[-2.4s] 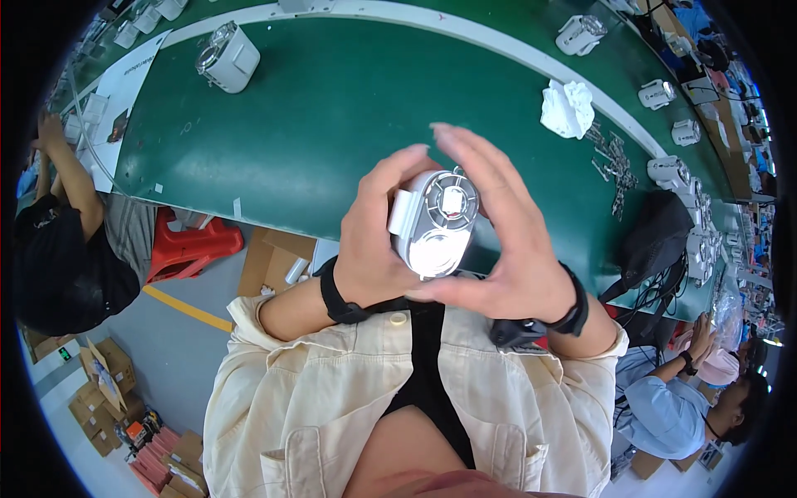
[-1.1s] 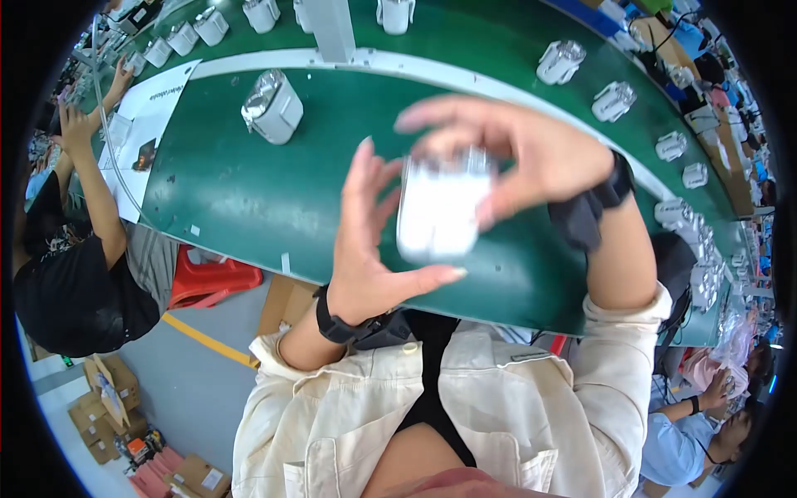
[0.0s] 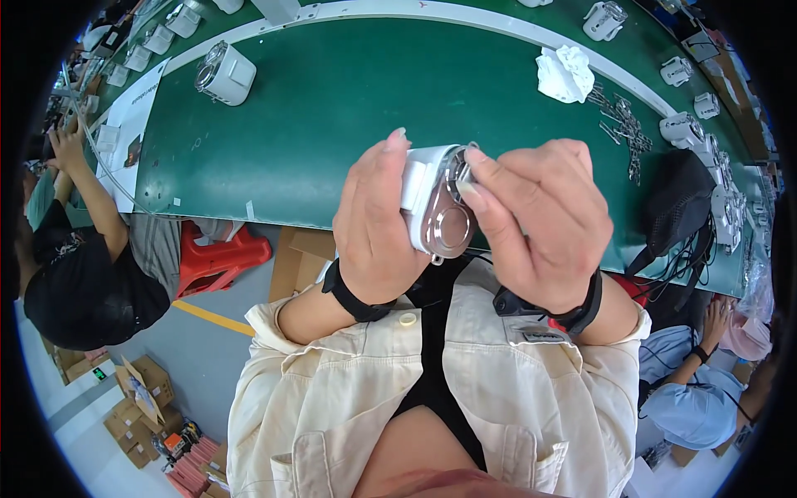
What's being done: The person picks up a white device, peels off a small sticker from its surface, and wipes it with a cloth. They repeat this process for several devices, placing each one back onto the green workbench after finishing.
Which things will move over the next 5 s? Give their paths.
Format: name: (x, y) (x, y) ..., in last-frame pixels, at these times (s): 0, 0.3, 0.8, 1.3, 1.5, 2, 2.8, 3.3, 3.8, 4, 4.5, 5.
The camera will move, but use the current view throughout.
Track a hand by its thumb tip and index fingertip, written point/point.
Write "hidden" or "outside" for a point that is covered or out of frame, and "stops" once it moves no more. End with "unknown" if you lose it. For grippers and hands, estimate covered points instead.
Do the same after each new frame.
white device with chrome top: (437, 202) (446, 198) (436, 200) (419, 198) (432, 211) (433, 206) (430, 208) (421, 184) (416, 186) (410, 154) outside outside
left hand: (448, 191)/(397, 127) (456, 189)/(412, 139) (461, 193)/(397, 137) (449, 201)/(389, 132) (458, 217)/(399, 138) (446, 203)/(392, 147) (456, 206)/(397, 145) (457, 192)/(383, 125) (442, 198)/(371, 129) (446, 180)/(363, 102) (378, 160)/(280, 103) (378, 157)/(279, 92)
right hand: (484, 188)/(480, 165) (486, 194)/(487, 159) (491, 196)/(492, 155) (480, 195)/(470, 134) (478, 181)/(444, 119) (463, 171)/(402, 137) (471, 178)/(414, 153) (443, 143)/(395, 133) (419, 148)/(381, 134) (432, 91)/(392, 88) outside outside

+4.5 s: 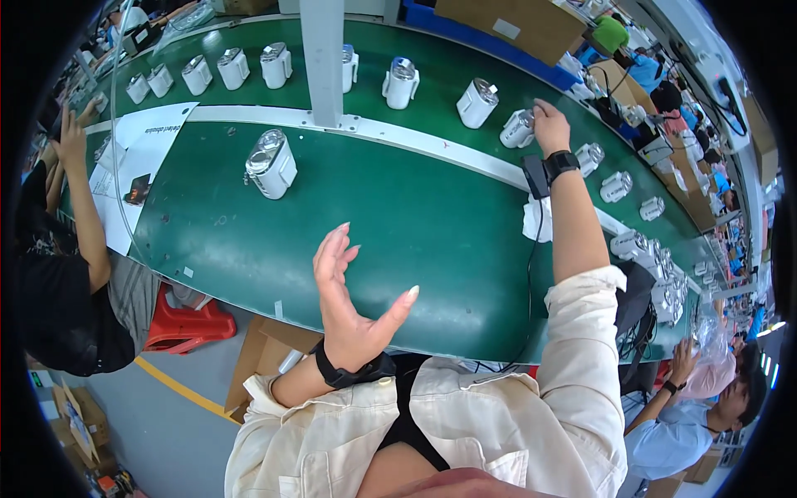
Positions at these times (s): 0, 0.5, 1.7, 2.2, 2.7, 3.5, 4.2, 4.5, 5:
white device with chrome top: (519, 128) (550, 142) stops
white device with chrome top: (477, 103) (461, 133) (467, 326) (466, 327) (470, 339) (461, 338) (458, 332) (496, 213) (533, 145)
left hand: (405, 291)/(339, 229) (408, 289)/(338, 216) (464, 324)/(432, 266) (452, 316)/(433, 278) (454, 329)/(435, 281) (452, 329)/(413, 264) (467, 340)/(417, 261) (459, 317)/(394, 230) (432, 300)/(358, 226)
right hand: (531, 97)/(531, 91) (467, 145)/(466, 99) (480, 307)/(487, 298) (486, 322)/(490, 298) (481, 319)/(444, 289) (480, 334)/(441, 286) (471, 322)/(432, 282) (525, 174)/(488, 172) (505, 88)/(517, 88)

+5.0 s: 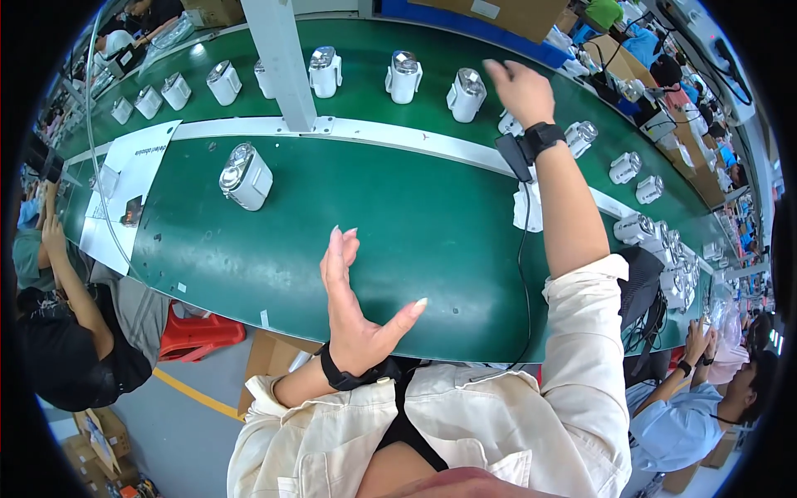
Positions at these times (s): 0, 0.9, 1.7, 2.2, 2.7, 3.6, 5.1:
white device with chrome top: (467, 95) (439, 326) (447, 323) (450, 334) (456, 340) (445, 351) hidden
white device with chrome top: (402, 77) hidden hidden hidden hidden hidden (500, 100)
left hand: (420, 302)/(337, 229) (455, 332)/(423, 263) (450, 315)/(432, 282) (461, 331)/(440, 287) (464, 333)/(454, 295) (461, 341)/(434, 303) (416, 301)/(333, 230)
right hand: (497, 72)/(511, 71) (478, 326)/(463, 303) (466, 315)/(472, 306) (475, 321)/(451, 283) (474, 339)/(452, 294) (470, 352)/(442, 315) (503, 95)/(519, 74)

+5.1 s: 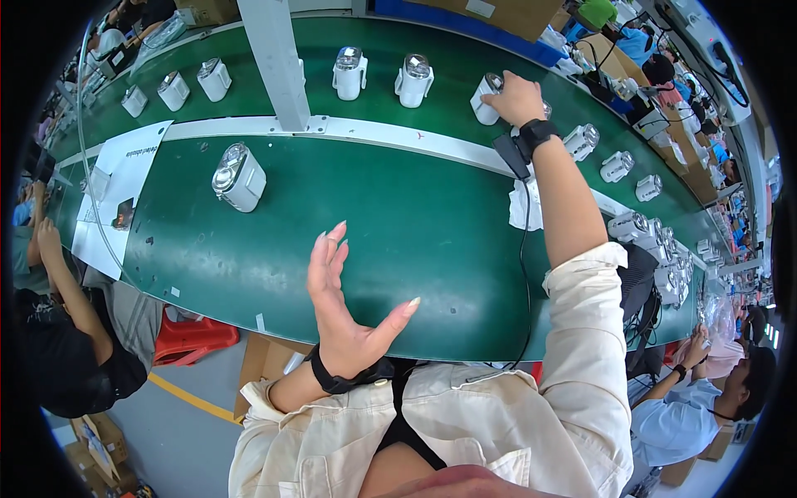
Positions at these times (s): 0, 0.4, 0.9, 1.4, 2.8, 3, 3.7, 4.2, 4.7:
white device with chrome top: (488, 100) (434, 326) (426, 358) (430, 336) (444, 354) (437, 350) (432, 355) stops
left hand: (410, 304)/(324, 236) (428, 366)/(405, 256) (435, 408)/(452, 322) (443, 369)/(426, 288) (463, 372)/(439, 298) (459, 366)/(432, 297) (453, 363)/(424, 303) (452, 359)/(422, 297) (448, 356)/(424, 296)
right hand: (491, 94)/(507, 74) (464, 339)/(400, 288) (482, 370)/(469, 368) (474, 321)/(479, 318) (495, 351)/(498, 336) (491, 351)/(491, 334) (492, 353)/(495, 336) (485, 360)/(491, 341) (481, 362)/(490, 343)

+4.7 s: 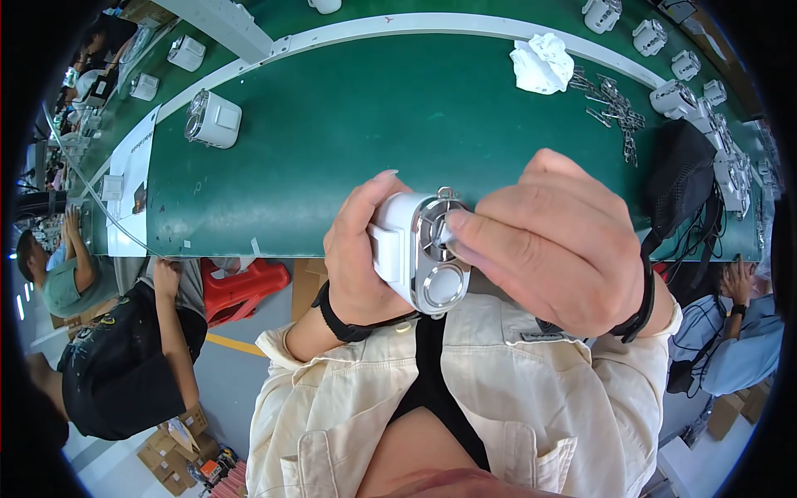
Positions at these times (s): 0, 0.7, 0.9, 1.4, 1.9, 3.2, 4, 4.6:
white device with chrome top: (421, 250) (433, 236) (436, 242) (443, 244) (448, 236) outside stops
white device with chrome top: hidden hidden hidden hidden hidden outside (440, 181) (456, 212)
left hand: (454, 251)/(388, 172) (451, 239)/(387, 167) (460, 246)/(393, 170) (462, 248)/(395, 165) (460, 250)/(410, 169) unknown
right hand: (477, 253)/(470, 218) (486, 244)/(481, 211) (482, 237)/(478, 210) (490, 245)/(473, 192) (462, 214)/(423, 184) outside (461, 233)/(400, 137) (465, 221)/(460, 189)

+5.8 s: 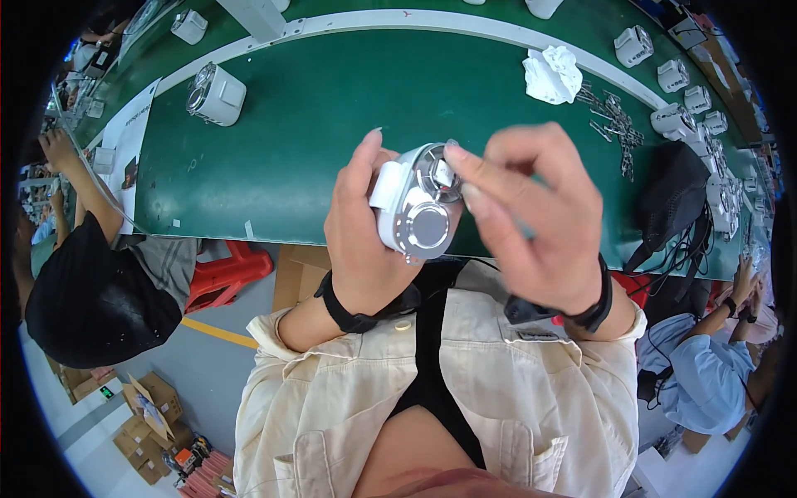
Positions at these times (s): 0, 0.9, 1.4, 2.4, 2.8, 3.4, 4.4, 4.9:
white device with chrome top: (417, 202) (429, 230) (420, 215) (430, 203) (433, 190) (640, 48) (645, 51) (655, 57)
white device with chrome top: (543, 5) (543, 5) (543, 5) (543, 5) (543, 5) (543, 5) (571, 23) (455, 224)
left hand: (435, 205)/(378, 137) (451, 231)/(382, 141) (445, 219)/(369, 131) (448, 208)/(381, 119) (463, 202)/(395, 110) (480, 168)/(389, 62) (486, 188)/(423, 77) (479, 275)/(441, 127)
right hand: (478, 207)/(467, 145) (457, 201)/(411, 172) (445, 164)/(393, 160) (468, 162)/(413, 126) (462, 171)/(435, 110) (635, 43)/(652, 24) (564, 47)/outside (502, 220)/(492, 178)

